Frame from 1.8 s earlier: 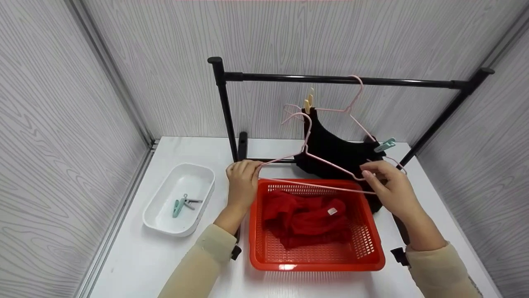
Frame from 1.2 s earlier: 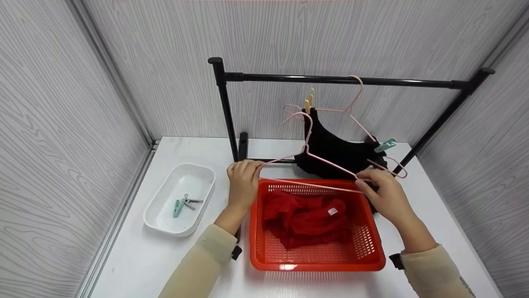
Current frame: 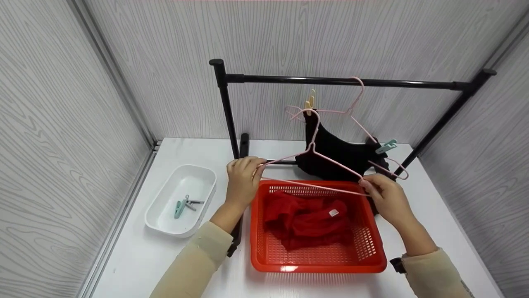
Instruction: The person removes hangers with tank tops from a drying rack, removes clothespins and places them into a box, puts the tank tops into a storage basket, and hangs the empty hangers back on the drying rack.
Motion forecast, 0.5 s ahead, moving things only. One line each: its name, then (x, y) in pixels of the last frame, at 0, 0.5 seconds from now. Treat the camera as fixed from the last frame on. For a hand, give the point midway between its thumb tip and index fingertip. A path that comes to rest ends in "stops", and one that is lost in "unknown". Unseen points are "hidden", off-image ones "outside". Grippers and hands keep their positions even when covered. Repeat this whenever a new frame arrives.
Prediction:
left hand: (263, 160) (259, 137)

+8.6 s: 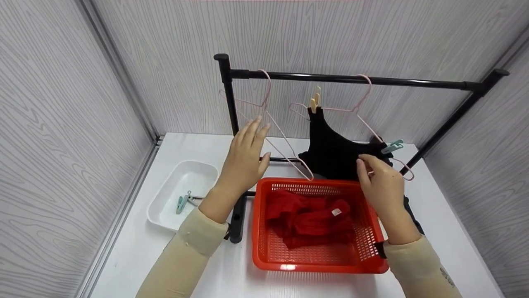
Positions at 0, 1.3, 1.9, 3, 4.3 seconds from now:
teal clothespin: (393, 147) (393, 147) (393, 147) (393, 147) (409, 142)
left hand: (266, 135) (299, 142) (324, 146) (314, 155) (304, 142)
right hand: (355, 155) (402, 147) (397, 150) (389, 155) (403, 147)

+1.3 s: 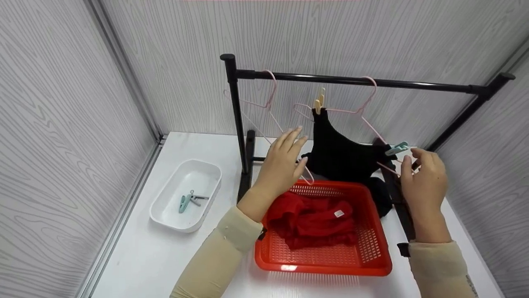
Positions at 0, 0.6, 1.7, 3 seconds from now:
teal clothespin: (397, 149) (397, 149) (397, 149) (413, 144)
left hand: (303, 143) (329, 147) (318, 156) (308, 143)
right hand: (406, 149) (401, 152) (393, 157) (408, 149)

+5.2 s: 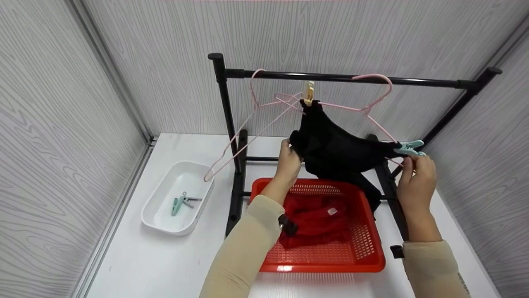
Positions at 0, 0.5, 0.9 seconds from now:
left hand: (298, 137) (305, 158) (304, 169)

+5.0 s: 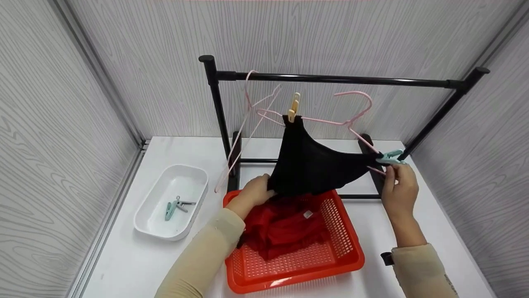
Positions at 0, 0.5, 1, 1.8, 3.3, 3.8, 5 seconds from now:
pink wire hanger: (343, 132) (341, 133) (343, 133) (346, 133) (359, 129) (355, 132) (356, 134)
yellow clothespin: (293, 108) (292, 109) (294, 108) (296, 106) (308, 95) (303, 100) (303, 102)
left hand: (270, 184) (272, 183) (274, 180) (275, 173) (288, 154) (282, 176) (282, 168)

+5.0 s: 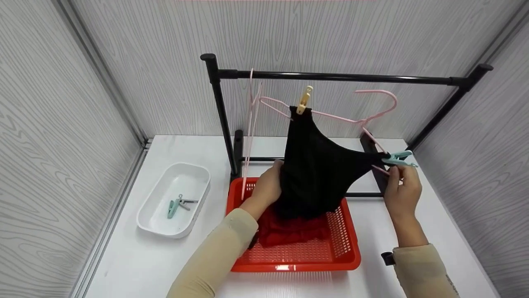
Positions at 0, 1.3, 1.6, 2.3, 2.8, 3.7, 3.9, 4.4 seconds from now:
pink wire hanger: (357, 132) (338, 143) (337, 144) (334, 147) stops
black tank top: (316, 173) (306, 194) (306, 195) (306, 198) stops
yellow clothespin: (304, 100) (286, 126) (285, 128) (281, 131) (281, 134) (264, 131) (250, 131) (202, 136)
teal clothespin: (399, 160) (386, 162) (384, 163) (381, 166) stops
left hand: (283, 166) (272, 173) (267, 152) (281, 127) (280, 133) (264, 129) (251, 129) (203, 132)
right hand: (389, 163) (380, 167) (378, 168) (376, 170) (376, 172) stops

